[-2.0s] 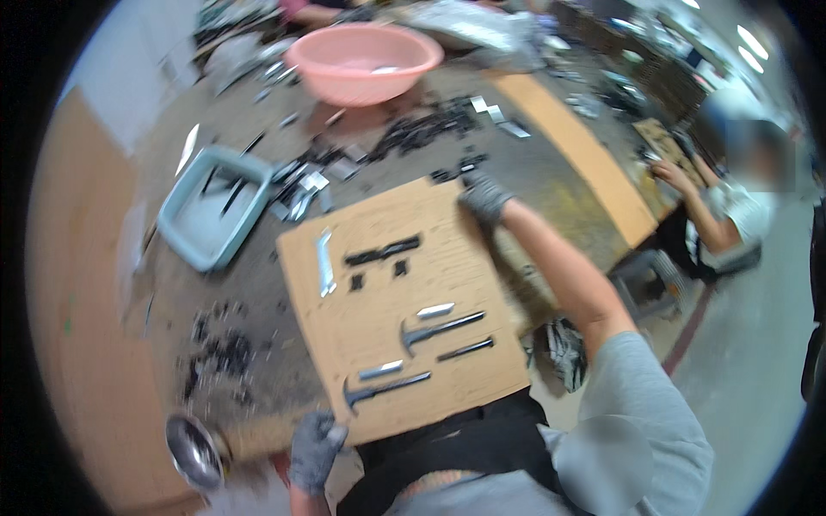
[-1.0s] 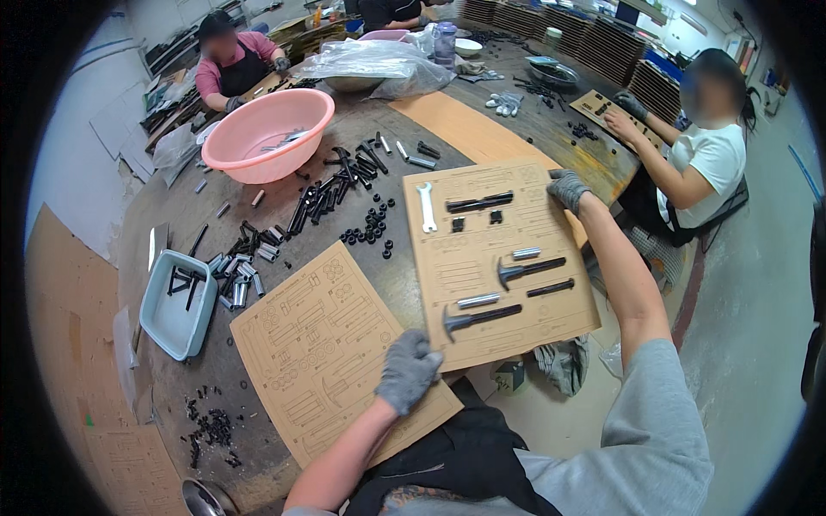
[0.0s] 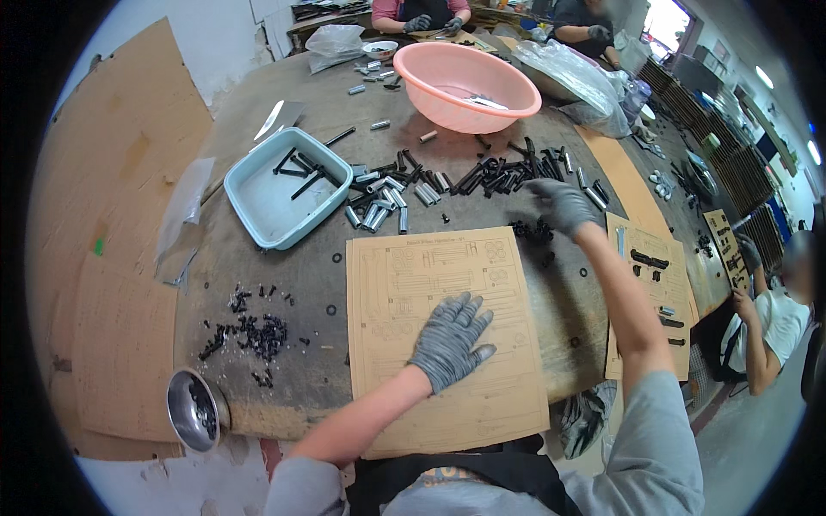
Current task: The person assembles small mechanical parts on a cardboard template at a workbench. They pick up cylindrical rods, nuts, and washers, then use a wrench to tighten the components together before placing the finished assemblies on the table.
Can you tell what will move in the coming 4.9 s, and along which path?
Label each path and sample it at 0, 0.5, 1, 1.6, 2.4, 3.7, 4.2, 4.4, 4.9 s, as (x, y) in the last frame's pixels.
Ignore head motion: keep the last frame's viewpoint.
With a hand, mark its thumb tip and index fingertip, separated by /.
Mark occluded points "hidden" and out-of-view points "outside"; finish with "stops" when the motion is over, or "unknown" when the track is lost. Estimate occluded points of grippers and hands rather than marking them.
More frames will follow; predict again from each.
bunch of black bolts: hidden (474, 174) (448, 283) (462, 277) (461, 281) (455, 280) (452, 282) stops
bunch of black bolts: hidden hidden hidden hidden hidden (444, 197) (401, 279) (419, 279) (411, 287)
left hand: (492, 347)/(486, 312) (495, 348)/(490, 316) (442, 311)/(434, 296) (453, 288)/(449, 270) (461, 293)/(454, 279) (418, 265)/(414, 248) (385, 281)/(384, 273) (410, 285)/(408, 274) (223, 288)/(208, 268)
right hand: (537, 202)/(527, 185) (492, 187)/(484, 183) (460, 288)/(459, 278) (477, 285)/(469, 275) (437, 172)/(446, 170) (456, 207)/(460, 202) (433, 286)/(434, 281) (443, 287)/(447, 281) (455, 287)/(456, 286)

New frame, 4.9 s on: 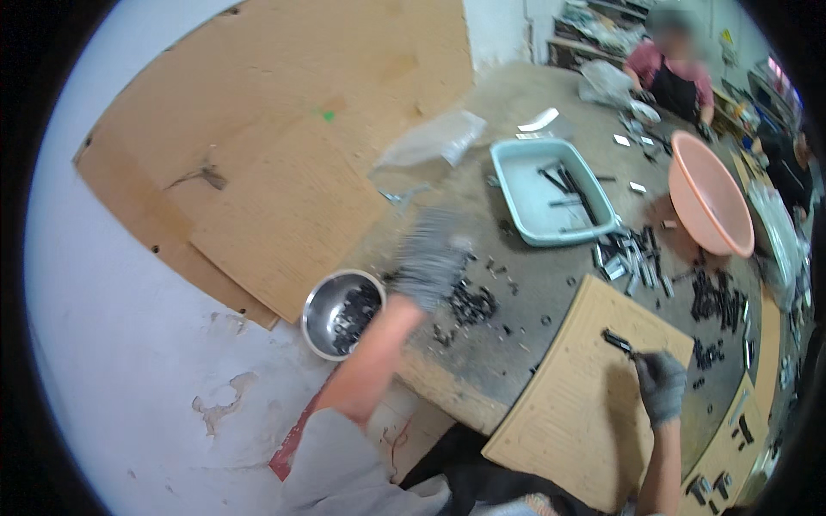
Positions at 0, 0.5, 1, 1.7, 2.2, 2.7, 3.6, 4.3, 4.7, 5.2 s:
stack of printed cardboard sheets: (290, 226) (289, 218) (290, 208) (303, 215) (320, 98) (583, 52) (631, 151) stops
left hand: (469, 240)/(462, 212) (217, 214)/(204, 209) (221, 218)/(212, 201) (219, 215)/(210, 199) (190, 101)/(187, 87) (507, 39)/(502, 43) (552, 107)/(553, 109) (613, 344)/(614, 330) (613, 343)/(615, 331) (536, 315)/(528, 281)
right hand: (643, 361)/(645, 361) (586, 385)/(586, 380) (470, 377)/(473, 364) (640, 419)/(640, 416) (662, 442)/(663, 439) (654, 444)/(657, 441) (669, 444)/(670, 439) (638, 362)/(644, 351) (638, 358)/(642, 348) (668, 374)/(680, 355)

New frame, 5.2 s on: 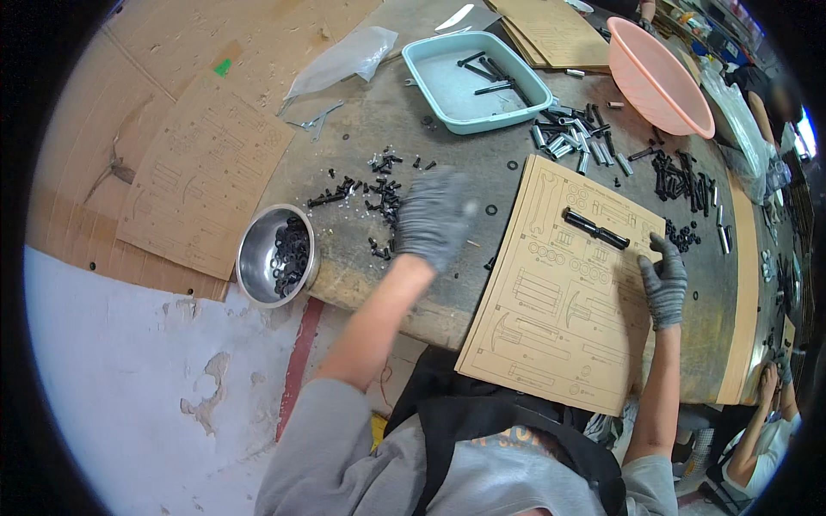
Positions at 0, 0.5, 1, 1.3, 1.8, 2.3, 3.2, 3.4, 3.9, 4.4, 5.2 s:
bunch of small black screws: hidden hidden hidden (578, 288) (578, 288) (582, 284) (595, 255) (598, 252) stops
bunch of small black screws: hidden hidden hidden hidden hidden hidden (569, 298) (569, 298) (573, 295) (560, 238) (571, 237)
left hand: (477, 207)/(461, 173) (402, 170)/(397, 166) (594, 277)/(589, 267) (551, 277)/(551, 263) (580, 265)/(576, 257) (575, 288)/(565, 274) (587, 262)/(588, 243) (589, 261)/(592, 245) (572, 299)/(571, 282) (554, 247)/(550, 236) (456, 222)/(441, 212)
right hand: (643, 258)/(653, 237) (649, 267)/(652, 257) (607, 283)/(610, 274) (602, 292)/(605, 282) (607, 265)/(608, 258) (590, 287)/(593, 280) (604, 260)/(606, 252) (605, 258)/(607, 249) (588, 300)/(593, 291) (576, 242)/(569, 232) (489, 263)/(490, 257)

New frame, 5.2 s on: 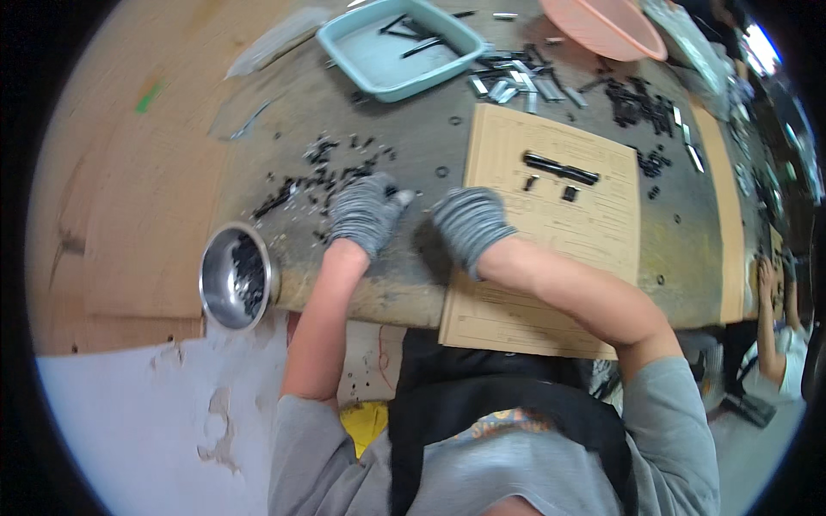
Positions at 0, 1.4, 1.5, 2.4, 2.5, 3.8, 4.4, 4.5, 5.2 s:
flat silver wrenches: (243, 126) (243, 126) (243, 126) (243, 126) (243, 126) (284, 85) (527, 166) (543, 168) (520, 188)
left hand: (406, 196)/(388, 190) (518, 195)/(516, 173) (515, 195)/(513, 173) (519, 187)/(517, 168) (436, 162)/(430, 143) (278, 91)/(284, 99) (507, 192)/(500, 182) (525, 198)/(517, 188) (516, 203)/(512, 162)
right hand: (449, 230)/(449, 223) (533, 187)/(532, 180) (533, 187)/(531, 178) (545, 185)/(542, 173) (564, 196)/(560, 182) (551, 249)/(549, 242) (541, 153)/(549, 142) (535, 178)/(536, 163) (546, 216)/(541, 200)

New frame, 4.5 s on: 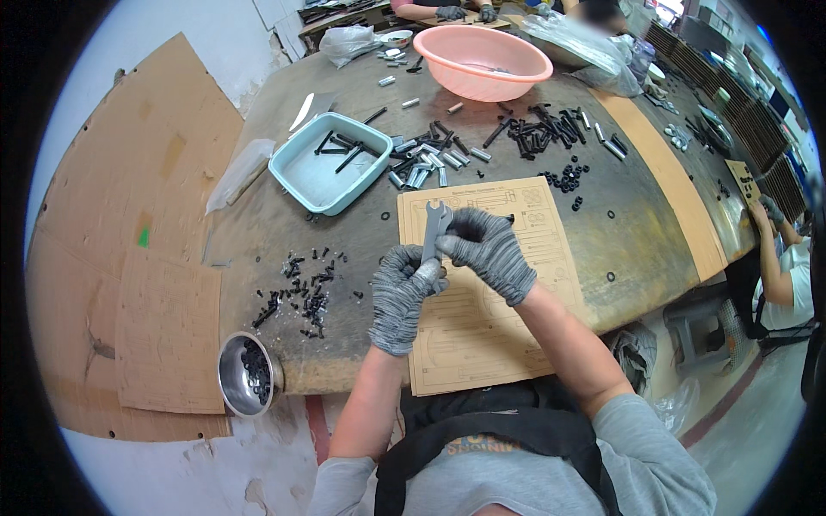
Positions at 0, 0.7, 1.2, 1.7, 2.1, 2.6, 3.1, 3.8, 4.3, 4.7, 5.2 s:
flat silver wrenches: (434, 235) (423, 255) (466, 307) (470, 267) (455, 264) (424, 226) stops
left hand: (435, 261)/(431, 255) (433, 266)/(427, 235) (445, 303)/(454, 289) (457, 273)/(473, 262) (449, 275)/(460, 267) (435, 257)/(415, 246) (431, 257)/(415, 248) (485, 254)/(476, 240) (489, 252)/(482, 240) (484, 257)/(474, 244) (489, 257)/(478, 250)
right hand: (438, 243)/(441, 229) (455, 268)/(452, 257) (499, 306)/(498, 298) (474, 251)/(478, 224) (461, 238)/(459, 233) (422, 199)/(423, 198) (451, 186)/(451, 178) (496, 250)/(496, 234) (496, 248)/(491, 234) (521, 240)/(517, 233) (509, 251)/(506, 245)

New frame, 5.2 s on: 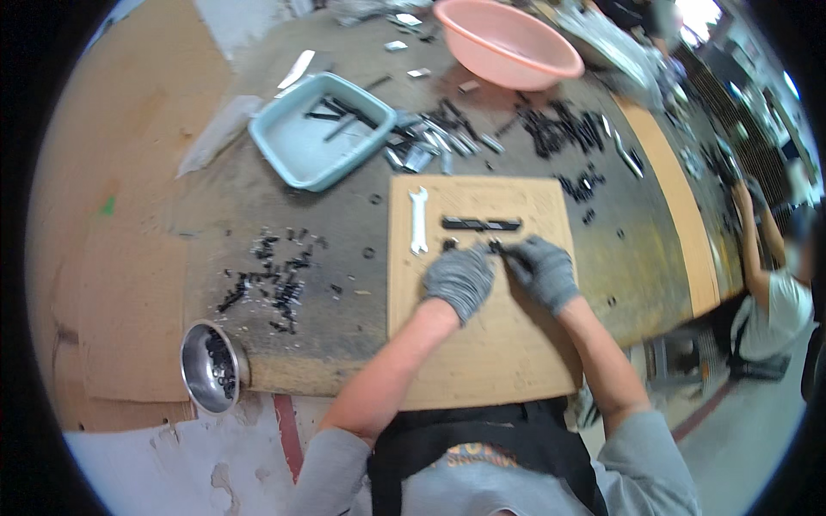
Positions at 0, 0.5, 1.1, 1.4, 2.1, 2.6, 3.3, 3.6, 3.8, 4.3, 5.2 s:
silver cylindrical sleeve: (631, 163) (631, 163) (631, 163) (627, 159) (525, 314) (510, 319) (460, 342) stops
long black bolt: hidden (358, 151) hidden hidden (546, 315) (537, 318) (537, 333) (532, 343) (530, 340) (536, 343) (537, 343)
left hand: (489, 263)/(477, 250) (384, 228)/(382, 220) (378, 237)/(377, 228) (370, 230)/(367, 224) (376, 217)/(367, 210) (392, 274)/(393, 263) (445, 346)/(443, 333) (441, 349)/(435, 332) (441, 350)/(435, 333) (445, 355)/(437, 330) (369, 244)/(366, 239)
right hand: (512, 258)/(509, 250) (374, 138)/(364, 134) (409, 99)/(405, 89) (636, 169)/(633, 159) (546, 320)/(541, 307) (529, 326)/(526, 312) (540, 340)/(539, 331) (536, 348)/(537, 334) (547, 345)/(547, 336) (548, 347)/(549, 327) (497, 194)/(503, 187)

